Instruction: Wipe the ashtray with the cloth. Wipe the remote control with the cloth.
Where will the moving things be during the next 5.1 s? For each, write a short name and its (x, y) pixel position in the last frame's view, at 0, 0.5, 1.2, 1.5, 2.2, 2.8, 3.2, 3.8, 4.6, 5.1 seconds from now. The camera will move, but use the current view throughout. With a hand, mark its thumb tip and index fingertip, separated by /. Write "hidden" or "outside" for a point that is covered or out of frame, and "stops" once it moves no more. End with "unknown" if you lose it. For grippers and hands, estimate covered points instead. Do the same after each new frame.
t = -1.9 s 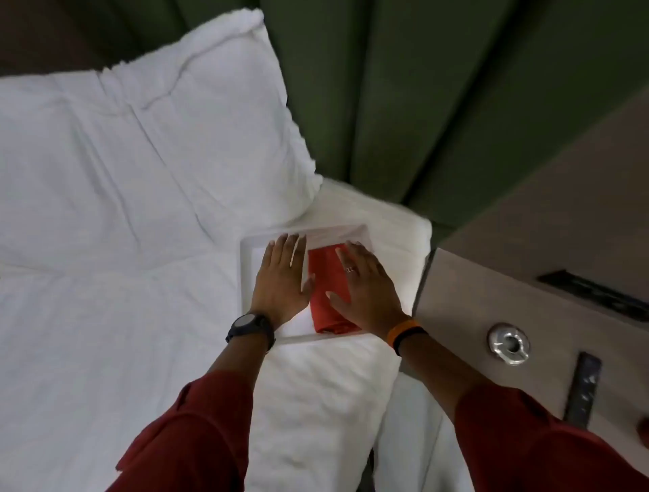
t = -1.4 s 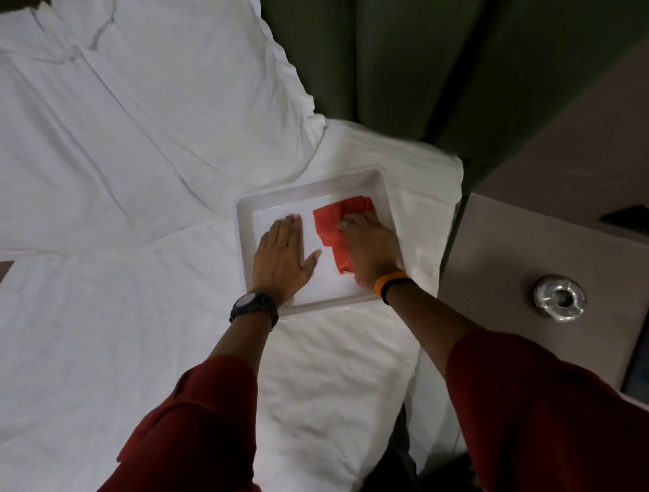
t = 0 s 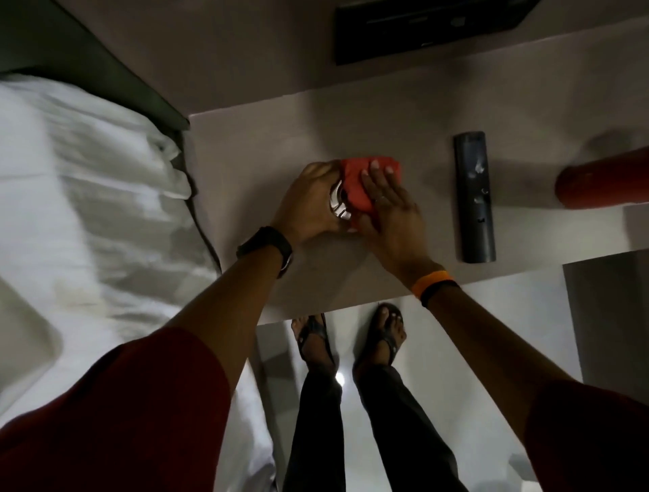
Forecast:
red cloth: (369, 188) (366, 218) (389, 200) (398, 229) (390, 201) (389, 206) (412, 269) (505, 218) (475, 168) (543, 309)
round steel ashtray: (347, 199) (351, 190) (360, 217) (361, 208) (367, 236) (352, 222) (355, 210) (352, 219) stops
black remote control: (474, 197) (474, 197) (474, 197) (474, 197) (474, 197) (474, 197) (474, 197) (478, 165) (465, 222) (452, 202)
left hand: (356, 229)/(344, 170) (349, 217)/(337, 163) (357, 244)/(348, 201) (359, 241)/(357, 184) (372, 254)/(369, 199) (364, 241)/(345, 178) (361, 244)/(344, 175) (467, 194)/(473, 194) (458, 199)/(473, 197) (451, 193)/(448, 199)
right hand: (359, 219)/(371, 179) (359, 246)/(364, 210) (388, 205)/(380, 176) (380, 255)/(381, 221) (396, 201)/(393, 174) (360, 231)/(370, 196) (431, 260)/(421, 239) (497, 226)/(495, 204) (488, 168)/(485, 142) (558, 284)/(540, 267)

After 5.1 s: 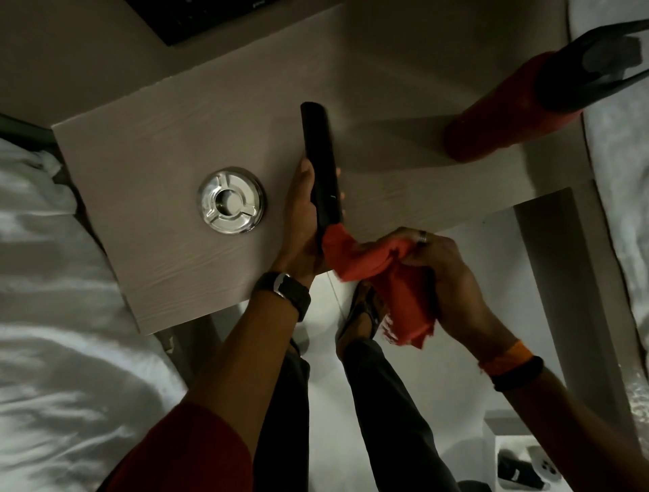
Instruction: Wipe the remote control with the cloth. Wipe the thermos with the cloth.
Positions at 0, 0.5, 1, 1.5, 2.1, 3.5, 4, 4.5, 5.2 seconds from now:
red cloth: (393, 279) (421, 261) (586, 226) (510, 97) (556, 110) (508, 163) (509, 145) (507, 123) (461, 143)
black remote control: (323, 174) (333, 167) (419, 159) stops
red thermos with black lid: (534, 97) (534, 97) (534, 97) (440, 57) (423, 122) (427, 113) (421, 122) (410, 123) (385, 135)
left hand: (314, 166)/(329, 171) (355, 165)/(312, 150) (601, 75)/(566, 12) outside (459, 114)/(522, 56) (462, 117)/(498, 82) (496, 140)/(507, 28) (489, 113)/(496, 38) (425, 139)/(469, 92)
right hand: (402, 250)/(377, 236) (449, 251)/(442, 238) (606, 235)/(620, 221) (527, 98)/(523, 88) (586, 90)/(567, 78) (496, 145)/(498, 121) (537, 139)/(544, 124) (529, 134)/(533, 104) (493, 91)/(470, 78)

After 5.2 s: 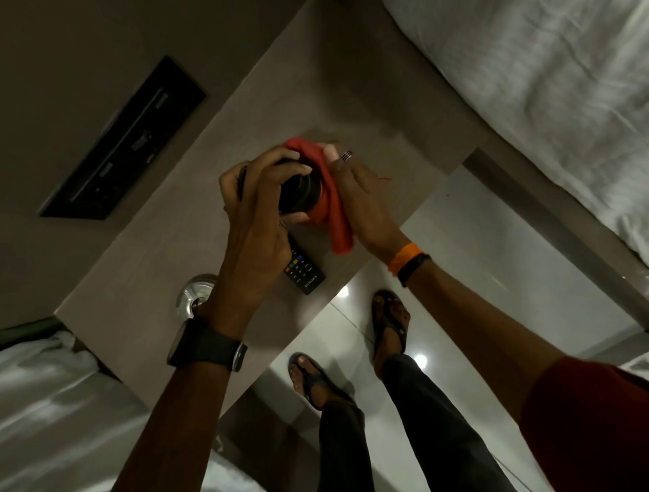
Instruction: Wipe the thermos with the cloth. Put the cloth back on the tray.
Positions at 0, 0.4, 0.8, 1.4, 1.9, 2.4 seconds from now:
red cloth: (329, 195) (365, 120) (376, 216) (335, 330) outside outside
red thermos with black lid: (301, 189) (315, 153) (343, 115) (359, 118) (359, 118) hidden
left hand: (292, 213)/(299, 170) (315, 168)/(288, 125) (364, 121)/(323, 74) (297, 318)/(301, 281) outside outside
right hand: (327, 150)/(306, 150) (389, 75)/(379, 96) (362, 264)/(352, 239) (362, 300)/(359, 310) outside outside

